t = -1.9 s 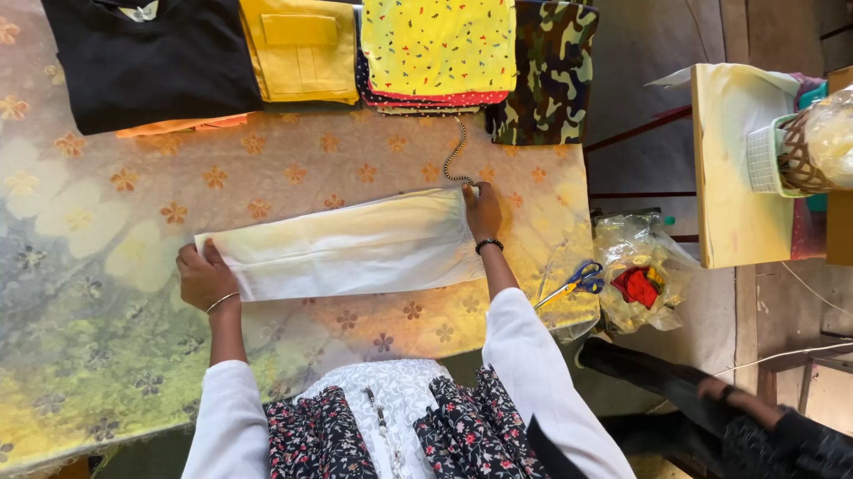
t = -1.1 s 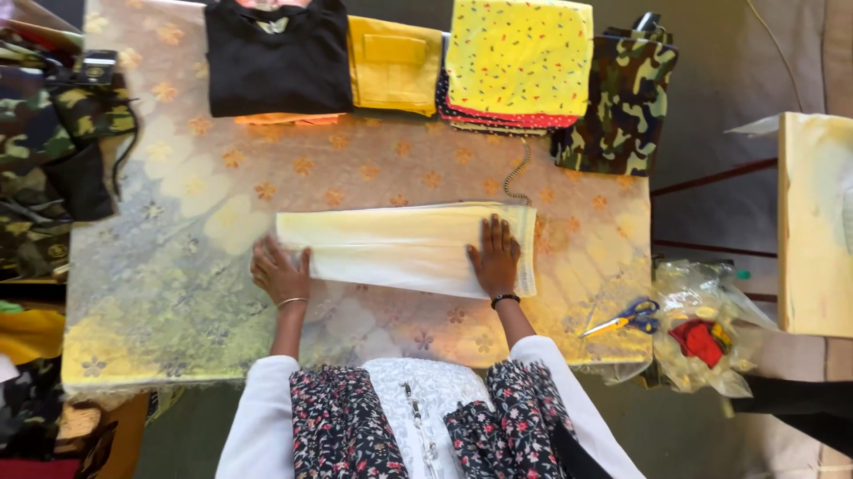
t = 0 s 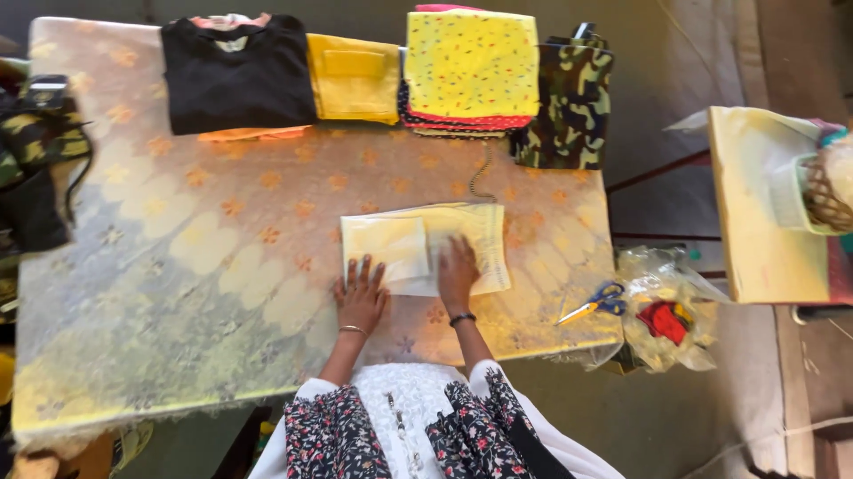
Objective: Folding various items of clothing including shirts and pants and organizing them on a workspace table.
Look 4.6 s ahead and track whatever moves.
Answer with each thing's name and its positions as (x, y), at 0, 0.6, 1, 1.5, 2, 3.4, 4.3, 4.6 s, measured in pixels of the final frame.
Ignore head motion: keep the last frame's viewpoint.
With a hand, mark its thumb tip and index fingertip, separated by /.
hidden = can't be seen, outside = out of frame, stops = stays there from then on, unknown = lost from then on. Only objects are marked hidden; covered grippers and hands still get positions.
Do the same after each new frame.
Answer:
white drawstring pants: (426, 247) (403, 245) (386, 248) (368, 203) (381, 248) (373, 17) (336, 70) (338, 36)
left hand: (387, 288)/(382, 261) (376, 254)/(378, 254) (358, 265)/(341, 247) (330, 270)/(346, 264) (333, 283)/(340, 277) (350, 18)/(340, 11) (311, 65)/(292, 51) (338, 17)/outside
right hand: (439, 255)/(453, 234) (428, 259)/(435, 248) (420, 255)/(432, 242) (388, 235)/(392, 216) (412, 334)/(410, 327) (401, 23)/outside (374, 63)/(377, 41) (362, 3)/outside

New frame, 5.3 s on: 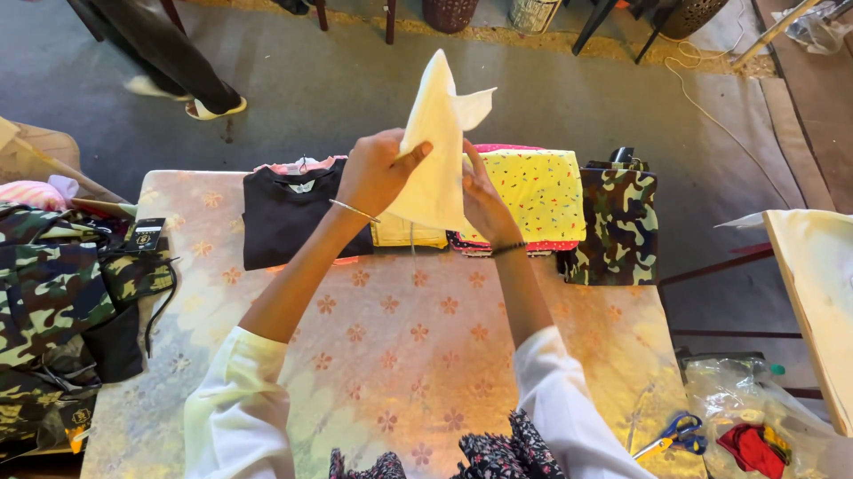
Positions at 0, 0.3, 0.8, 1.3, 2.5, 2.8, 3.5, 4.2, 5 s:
white drawstring pants: (435, 149) (429, 140) (410, 177) (403, 194) stops
left hand: (431, 146)/(415, 148) (424, 146)/(408, 148) (386, 175)/(387, 183) (377, 210)/(365, 197) (391, 191)/(376, 178) (429, 228)/(431, 208) outside outside outside
right hand: (467, 175)/(458, 145) (447, 163)/(435, 152) (443, 174)/(441, 163) (432, 207)/(433, 183) (425, 351)/(433, 321) (427, 356)/(435, 325) (432, 346)/(438, 319) (436, 390)/(442, 364) (417, 433)/(423, 405)

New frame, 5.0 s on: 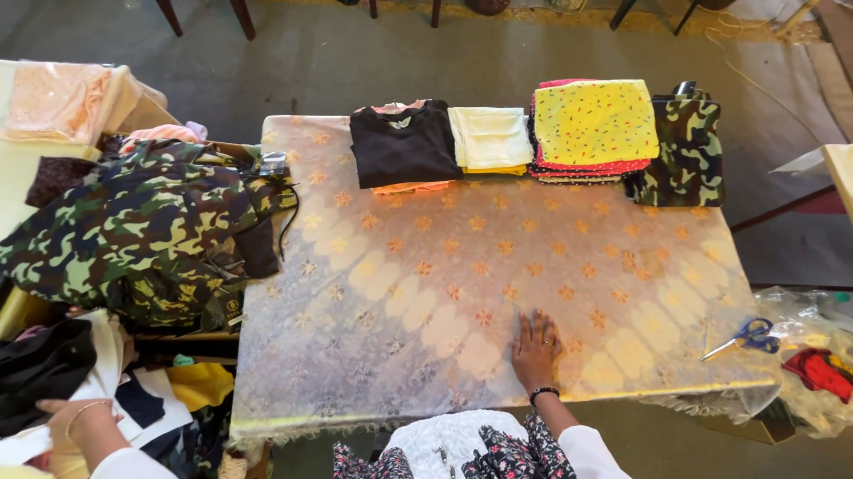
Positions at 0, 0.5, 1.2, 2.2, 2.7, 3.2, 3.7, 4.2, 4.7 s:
black drawstring pants: (43, 366) (34, 367) (54, 337) (364, 286) (362, 284) (449, 304) (504, 348) (552, 336) (565, 235)
left hand: (109, 400)/(34, 411) (91, 390)/(43, 398) (187, 259)/(146, 266) (549, 361)/(557, 351) unknown
right hand: (516, 340)/(522, 314) (517, 339)/(522, 313) (519, 332)/(527, 306) (526, 329)/(533, 302) (497, 276)/(508, 261) (630, 233)/(623, 223) (659, 324)/(686, 308) (659, 314)/(671, 301) (802, 218)/(782, 215)

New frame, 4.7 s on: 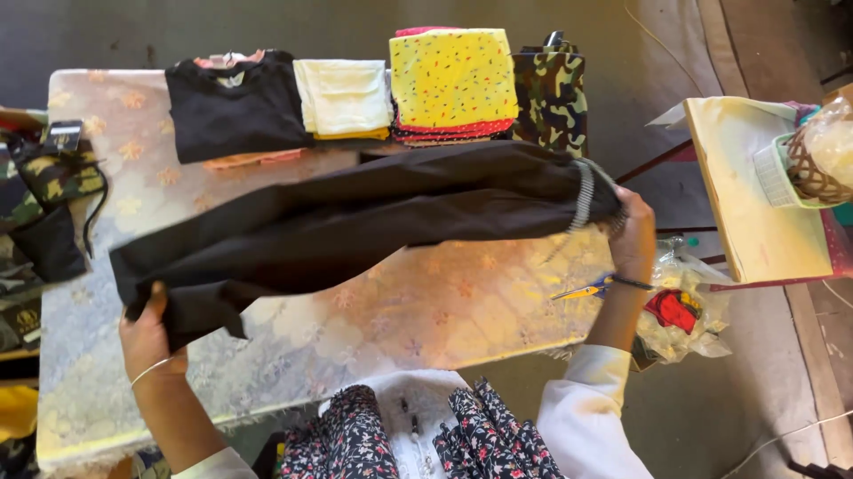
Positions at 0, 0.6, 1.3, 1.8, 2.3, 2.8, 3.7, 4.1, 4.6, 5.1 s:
black drawstring pants: (373, 216) (273, 241) (253, 255) (247, 258) (323, 280) (405, 282) (418, 289) (408, 186) (360, 240) (367, 248)
left hand: (162, 285)/(151, 271) (214, 325)/(144, 333) (245, 300)/(233, 298) (398, 344)/(398, 339) (284, 309)/(273, 295) (169, 331)/(170, 337) (247, 261)/(245, 250) (169, 199)/(168, 198) (187, 304)/(187, 295) (209, 267)/(194, 281)
right hand: (621, 192)/(608, 188) (420, 209)/(436, 184) (414, 317)/(413, 299) (407, 234)/(397, 227) (502, 262)/(499, 241) (596, 268)/(601, 260) (608, 264)/(607, 258) (611, 187)/(614, 178) (534, 266)/(537, 259) (514, 243)/(517, 245)

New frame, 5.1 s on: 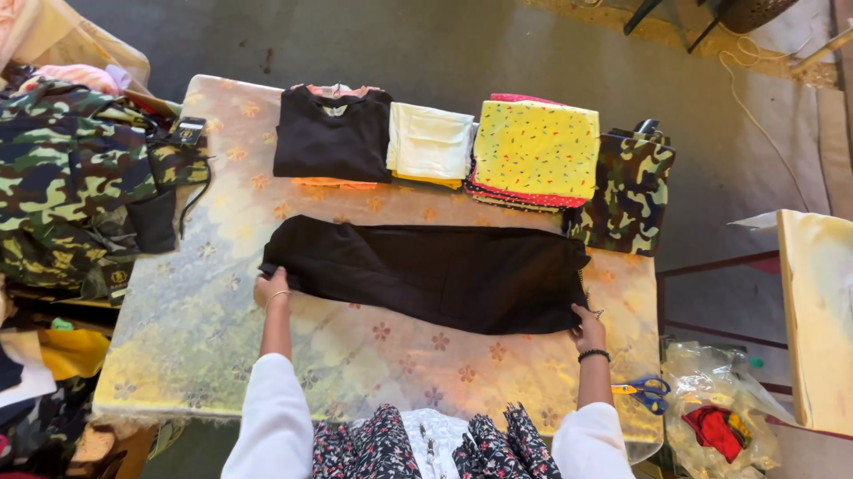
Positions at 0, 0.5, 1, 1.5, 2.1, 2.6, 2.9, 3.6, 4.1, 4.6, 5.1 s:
black drawstring pants: (426, 275) (427, 307) (424, 321) (421, 318) (433, 271) (436, 278) (445, 300) (440, 291) (432, 290) (426, 289) (434, 294)
left hand: (282, 261)/(266, 270) (261, 317)/(248, 320) (282, 287)/(283, 265) (279, 281)/(272, 270) (276, 257)/(269, 241) (274, 286)/(279, 289) (265, 304)/(271, 299) (277, 290)/(273, 301) (274, 294)/(256, 293) (383, 311)/(382, 284) (358, 312)/(347, 289)
right hand: (574, 302)/(576, 304) (600, 344)/(607, 343) (571, 309)/(588, 290) (562, 289)/(563, 268) (606, 269)/(611, 259) (605, 328)/(593, 322) (593, 369)/(579, 353) (571, 355)/(572, 353) (580, 358)/(566, 350) (482, 317)/(491, 290) (604, 346)/(612, 355)

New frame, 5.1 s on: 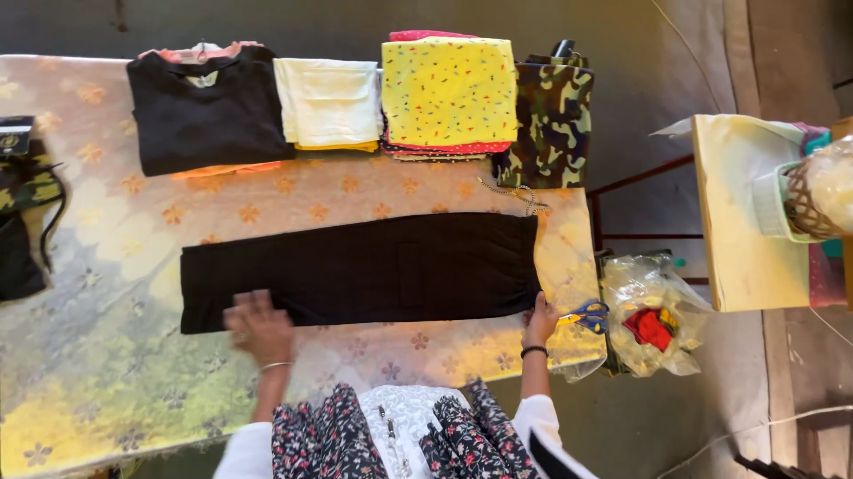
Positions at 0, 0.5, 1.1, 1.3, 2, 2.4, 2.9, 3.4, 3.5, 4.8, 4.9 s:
black drawstring pants: (367, 271) (355, 269) (326, 269) (319, 273) (323, 275) (340, 274) (389, 269) (386, 269) (382, 269) (392, 272) (389, 273)
left hand: (281, 312)/(261, 290) (389, 309)/(391, 297) (359, 286)/(338, 269) (331, 291)/(306, 277) (214, 292)/(211, 304) (273, 274)/(260, 279) (426, 323)/(431, 306) (397, 320)/(406, 289) (405, 327)/(414, 294) (335, 193)/(339, 201) (355, 196)/(353, 198)
right hand: (540, 291)/(550, 297) (486, 273)/(500, 263) (409, 340)/(407, 326) (431, 329)/(431, 317) (424, 301)/(425, 292) (437, 304)/(433, 296) (449, 273)/(444, 262) (439, 275)/(443, 250) (433, 280)/(434, 249) (477, 279)/(483, 267) (478, 283)/(484, 272)

